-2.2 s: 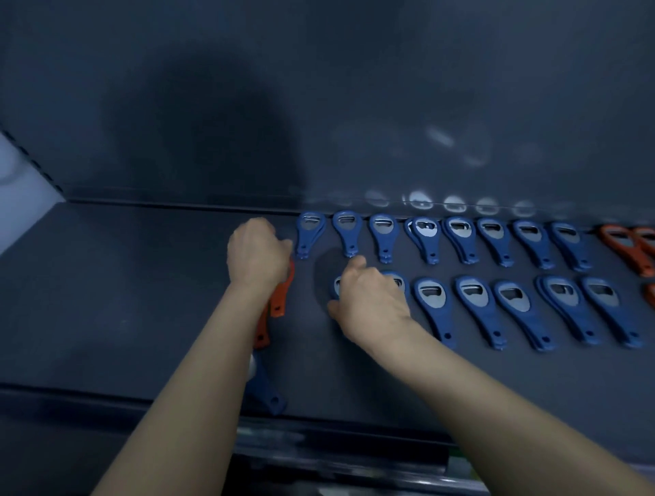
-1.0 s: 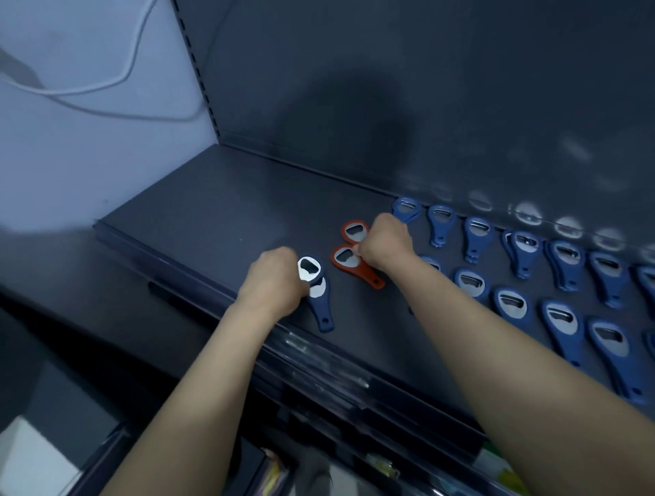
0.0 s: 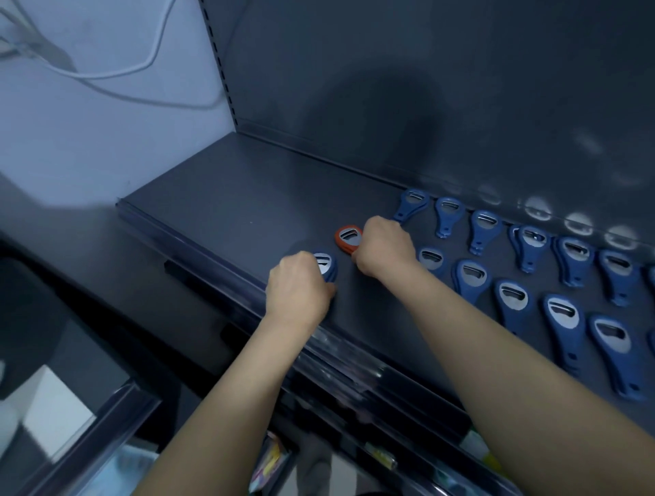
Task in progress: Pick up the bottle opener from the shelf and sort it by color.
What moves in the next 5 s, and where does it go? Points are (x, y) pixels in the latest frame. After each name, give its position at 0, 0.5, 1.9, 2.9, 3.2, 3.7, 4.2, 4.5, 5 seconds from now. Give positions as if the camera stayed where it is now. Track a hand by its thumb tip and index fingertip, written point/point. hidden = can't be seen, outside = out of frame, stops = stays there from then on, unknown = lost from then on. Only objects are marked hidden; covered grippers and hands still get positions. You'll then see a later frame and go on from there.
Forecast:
orange bottle opener: (353, 242) (438, 208) (532, 250) outside outside outside outside outside outside
blue bottle opener: (321, 268) (368, 245) (388, 254) (388, 254) (388, 254) (388, 254) hidden hidden hidden
blue bottle opener: (330, 275) (376, 251) hidden hidden hidden hidden hidden hidden hidden
left hand: (327, 283)/(308, 282) (362, 254)/(354, 248) (425, 280)/(410, 286) (514, 301)/(483, 303) (516, 327)/(504, 341) outside outside outside outside
right hand: (362, 254)/(369, 240) (441, 228)/(458, 229) (530, 275)/(556, 288) outside outside outside outside outside outside

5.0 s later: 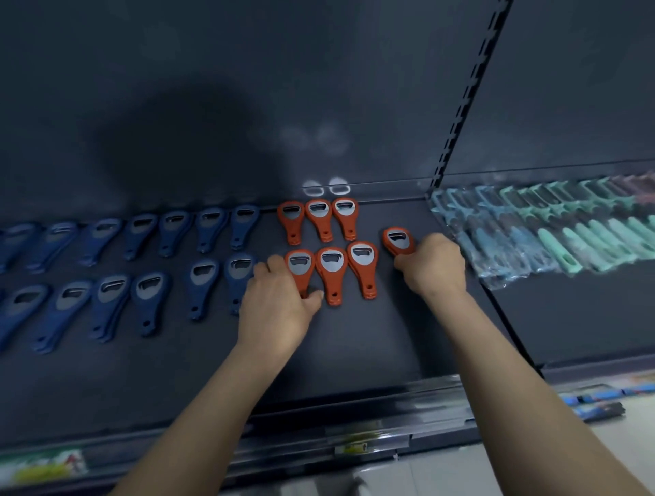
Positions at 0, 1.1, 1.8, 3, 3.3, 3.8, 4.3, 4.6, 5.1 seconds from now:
orange bottle opener: (400, 244) (385, 215) (382, 213) (378, 210) (381, 207) (296, 207) (304, 200) (318, 199) (305, 226)
left hand: (320, 288)/(284, 272) (319, 288)/(288, 274) (328, 265)/(298, 247) (301, 262)/(283, 254) (302, 263)/(291, 256) (295, 223)/(299, 229) (280, 223)/(276, 224) (289, 222)/(282, 222) (281, 222)/(274, 224)
right hand: (404, 260)/(419, 265) (393, 234)/(402, 227) (383, 234)/(400, 239) (375, 230)/(389, 231) (383, 226)/(394, 226) (304, 232)/(324, 234) (310, 226)/(326, 226) (323, 226)/(338, 231) (309, 250)/(326, 258)

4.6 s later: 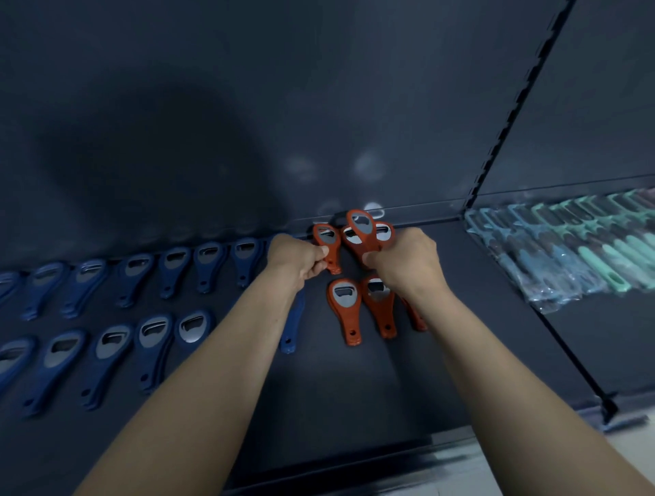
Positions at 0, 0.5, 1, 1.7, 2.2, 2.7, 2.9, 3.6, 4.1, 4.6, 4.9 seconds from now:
orange bottle opener: (364, 229) (355, 258) (344, 301) stops
blue bottle opener: (292, 324) (292, 324) (292, 324) (292, 324) (292, 324) (292, 324) (292, 324) (292, 324) (294, 313) (282, 311) (279, 311)
left hand: (328, 251)/(323, 252) (321, 251)/(316, 255) (330, 284)/(330, 287) (329, 280)/(322, 287) (341, 340)/(369, 315) (353, 339)/(367, 310) (376, 344)/(350, 295) (359, 329)/(354, 324) (301, 332)/(294, 322) (258, 342)/(233, 329) (259, 344)/(234, 327)
right hand: (368, 256)/(387, 261) (356, 282)/(378, 290) (350, 321)/(365, 334) (346, 323)/(373, 343) (379, 315)/(396, 317) (397, 307)/(416, 305) (408, 311)/(433, 304) (404, 297)/(416, 292) (380, 314)/(395, 301) (268, 332)/(291, 307) (283, 330)/(296, 317)

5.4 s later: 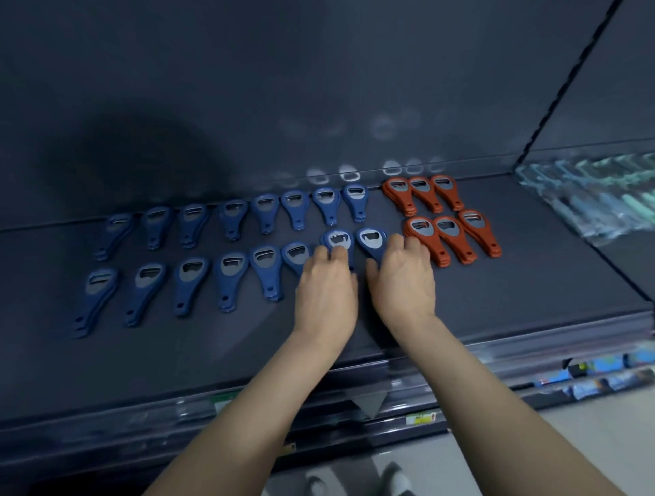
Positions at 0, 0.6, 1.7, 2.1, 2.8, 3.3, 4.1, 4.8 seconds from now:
left hand: (350, 264)/(341, 251) (278, 289)/(266, 264) (273, 286)/(274, 269) (338, 273)/(316, 251) (349, 271)/(354, 266) (345, 276)/(359, 277) (349, 275)/(364, 263) (310, 282)/(319, 272)
right hand: (373, 255)/(388, 248) (302, 276)/(309, 260) (302, 271)/(323, 266) (375, 263)/(397, 253) (384, 260)/(398, 260) (381, 261)/(397, 262) (376, 260)/(397, 256) (340, 271)/(355, 264)

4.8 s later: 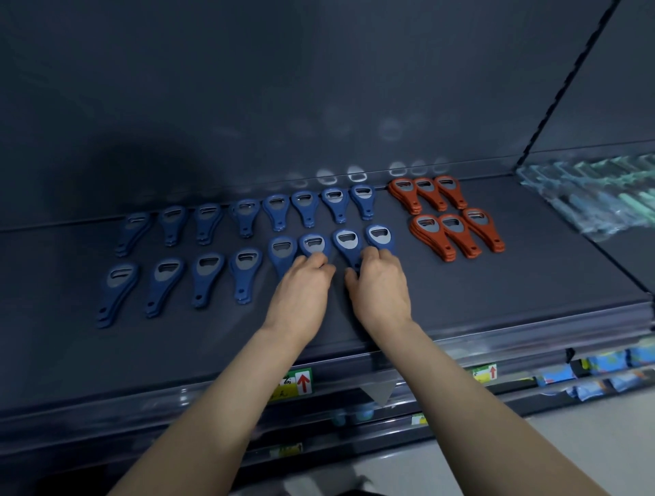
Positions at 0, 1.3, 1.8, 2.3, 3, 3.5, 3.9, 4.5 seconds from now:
blue bottle opener: (245, 272) (250, 262) stops
left hand: (321, 275)/(329, 267) (244, 292)/(256, 281) (236, 295)/(245, 275) (227, 293)/(248, 277) (151, 311)/(157, 280) (152, 304)/(165, 297) (154, 305)/(165, 302) (152, 304)/(162, 309)
right hand: (350, 265)/(363, 259) (289, 273)/(292, 268) (256, 274)/(264, 272) (256, 286)/(251, 272) (180, 299)/(190, 280) (188, 294)/(202, 278) (192, 295)/(204, 284) (180, 297)/(197, 290)

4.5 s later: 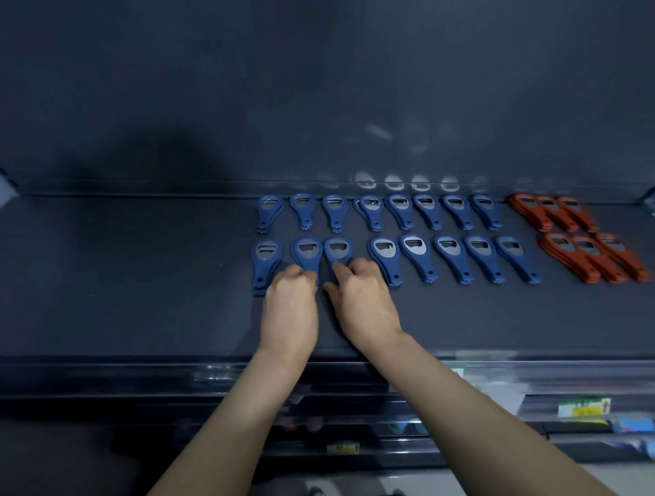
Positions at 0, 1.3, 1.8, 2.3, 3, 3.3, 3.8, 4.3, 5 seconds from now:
left hand: (305, 281)/(309, 288) (261, 286)/(266, 271) (254, 290)/(268, 278) (244, 228)/(245, 218) (266, 231)/(271, 218) (266, 228)/(270, 218) (264, 225)/(270, 216) (266, 223)/(270, 215) (271, 262)/(272, 248)
right hand: (328, 279)/(338, 275) (315, 273)/(317, 271) (305, 278)/(308, 273) (316, 230)/(317, 229) (319, 226)/(312, 218) (310, 226)/(305, 217) (343, 215)/(340, 211) (344, 225)/(343, 218) (302, 262)/(309, 252)

